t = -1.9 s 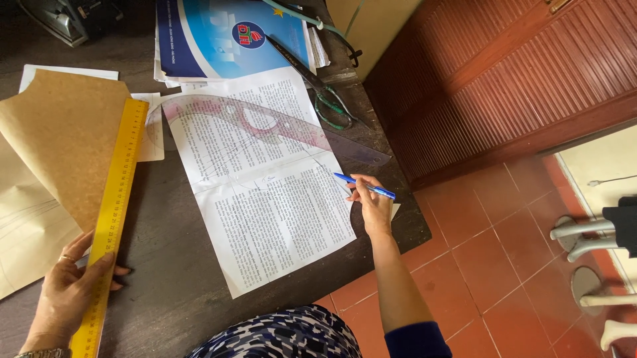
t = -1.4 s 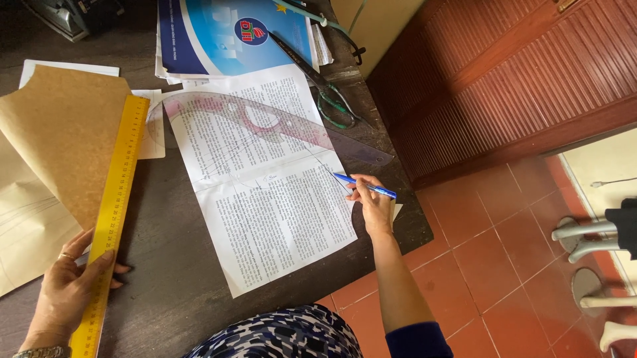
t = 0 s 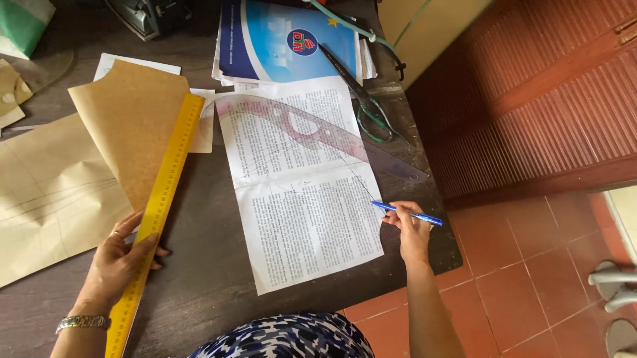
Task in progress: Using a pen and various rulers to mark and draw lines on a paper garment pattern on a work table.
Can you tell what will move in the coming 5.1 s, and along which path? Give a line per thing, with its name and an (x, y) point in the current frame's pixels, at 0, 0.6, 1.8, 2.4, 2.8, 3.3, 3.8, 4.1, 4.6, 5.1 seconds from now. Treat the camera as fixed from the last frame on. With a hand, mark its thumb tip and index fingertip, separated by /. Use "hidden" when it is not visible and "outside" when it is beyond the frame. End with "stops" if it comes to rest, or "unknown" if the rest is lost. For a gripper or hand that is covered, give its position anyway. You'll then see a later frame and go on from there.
blue ballpoint pen: (407, 212) (407, 215) (314, 156) (312, 151) (314, 152) (316, 153) (324, 135) (316, 151) stops
right hand: (397, 205)/(392, 206) (397, 212)/(391, 212) (307, 156)/(302, 153) (306, 150)/(300, 148) (308, 151)/(302, 151) (311, 150)/(303, 153) (318, 131)/(315, 132) (307, 152)/(304, 149) (308, 152)/(303, 152) (310, 153)/(305, 155)

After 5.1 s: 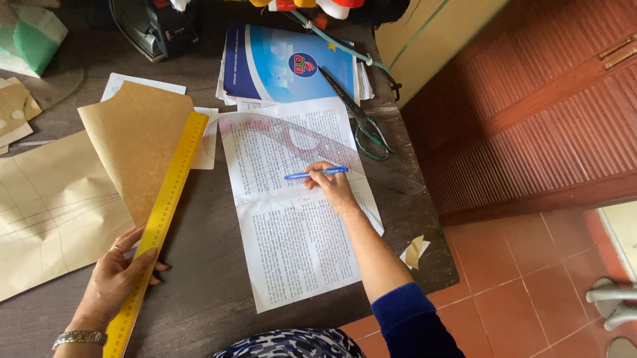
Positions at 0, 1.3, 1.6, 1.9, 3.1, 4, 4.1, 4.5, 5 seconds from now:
blue ballpoint pen: (317, 173) (319, 171) (318, 170) (321, 176) (323, 180) (330, 202) (331, 216) (333, 225) (337, 244)
right hand: (310, 171)/(305, 173) (314, 170)/(309, 168) (313, 169)/(307, 168) (315, 175)/(310, 177) (316, 180)/(311, 180) (322, 204)/(318, 205) (323, 216)/(319, 220) (326, 226)/(321, 228) (330, 245)/(324, 249)

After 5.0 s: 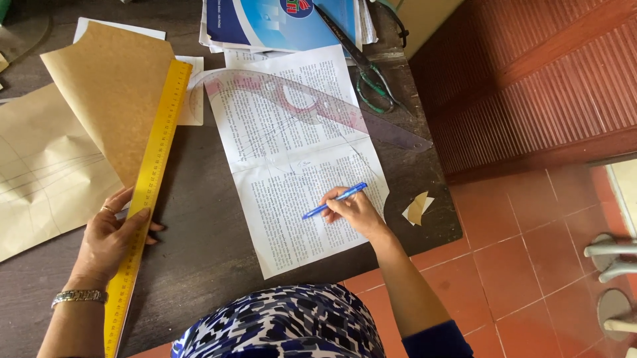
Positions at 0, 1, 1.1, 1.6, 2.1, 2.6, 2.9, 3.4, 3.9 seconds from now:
long yellow ruler: (142, 204) (204, 218) (203, 236) (190, 255) (184, 262) (183, 263) (187, 246) (152, 218) (179, 201)
blue ballpoint pen: (334, 201) (329, 175) (329, 172) (337, 195) (342, 221) (346, 233) (363, 212) (370, 215) (371, 215)
left hand: (148, 214)/(140, 188) (199, 241)/(200, 216) (211, 247)/(217, 221) (223, 252)/(210, 221) (220, 250)/(213, 222) (219, 252)/(212, 223) (208, 251)/(194, 222) (161, 234)/(135, 215) (195, 224)/(173, 196)
right hand: (327, 202)/(321, 206) (323, 175)/(315, 170) (323, 173)/(315, 168) (329, 196)/(322, 197) (332, 222)/(326, 224) (337, 233)/(330, 236) (360, 211)/(349, 203) (364, 213)/(353, 204) (365, 213)/(357, 202)

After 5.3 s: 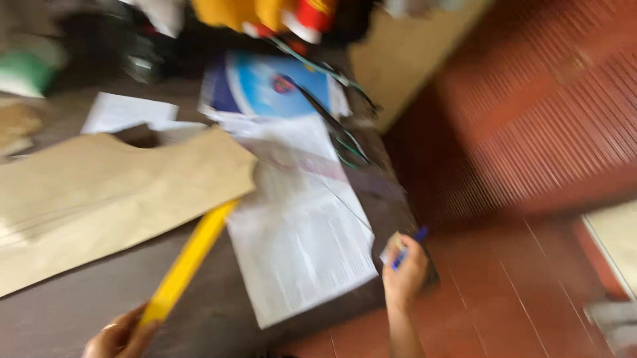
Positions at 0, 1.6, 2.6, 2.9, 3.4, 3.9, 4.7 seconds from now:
long yellow ruler: (179, 276) (288, 175) stops
blue ballpoint pen: (409, 248) (279, 187) (230, 196) (198, 137) (172, 136) stops
large brown paper garment pattern: (105, 199) outside outside outside outside stops
brown wooden pencil: hidden hidden (19, 225) (19, 225) (19, 225) (27, 220) (186, 271)
left hand: (155, 322)/(152, 306) (44, 340)/(50, 334) outside/(45, 353) (115, 357)/(117, 332) outside outside (173, 293)/(178, 289)
right hand: (393, 247)/(401, 238) (263, 176)/(273, 172) (218, 197)/(227, 180) (194, 157)/(187, 143) (170, 172)/(169, 166) (215, 257)/(211, 257) (174, 294)/(162, 275)

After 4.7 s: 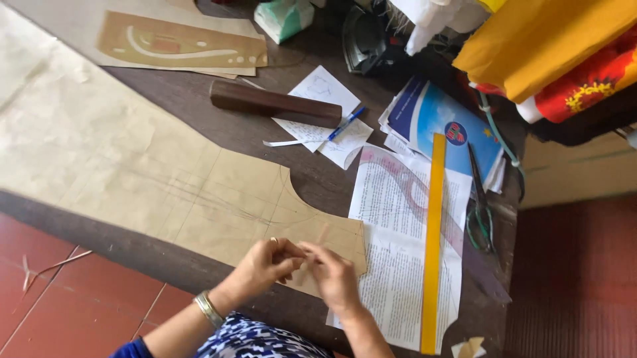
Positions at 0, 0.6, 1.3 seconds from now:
brown wooden pencil: (315, 249) (368, 250) (356, 168)
left hand: (303, 262)/(305, 261) (268, 266)/(267, 252) (269, 263)/(268, 240)
right hand: (301, 262)/(303, 243) (361, 258)/(357, 243) (363, 186)/(350, 176)

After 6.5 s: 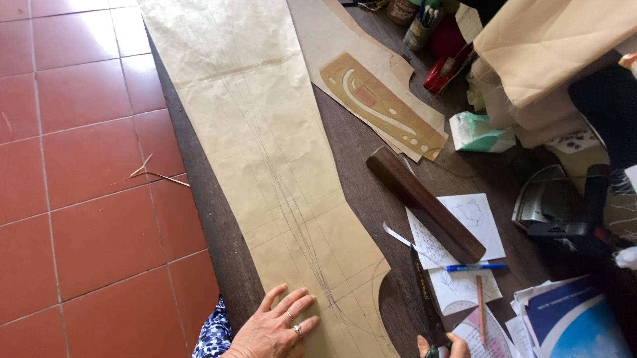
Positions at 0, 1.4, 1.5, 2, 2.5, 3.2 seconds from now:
long yellow ruler: hidden outside outside outside outside (319, 159)
brown wooden pencil: (481, 308) (481, 308) (481, 308) (481, 308) (481, 308) (491, 274)
left hand: (306, 340)/(317, 321) (301, 342)/(319, 320) (302, 342)/(319, 319) (303, 331)/(322, 316) outside/(383, 354) (224, 197)/(239, 174)
right hand: (419, 337)/(443, 340) (430, 355)/(441, 325) (432, 355)/(444, 325) outside outside/(548, 349) (483, 284)/(485, 281)

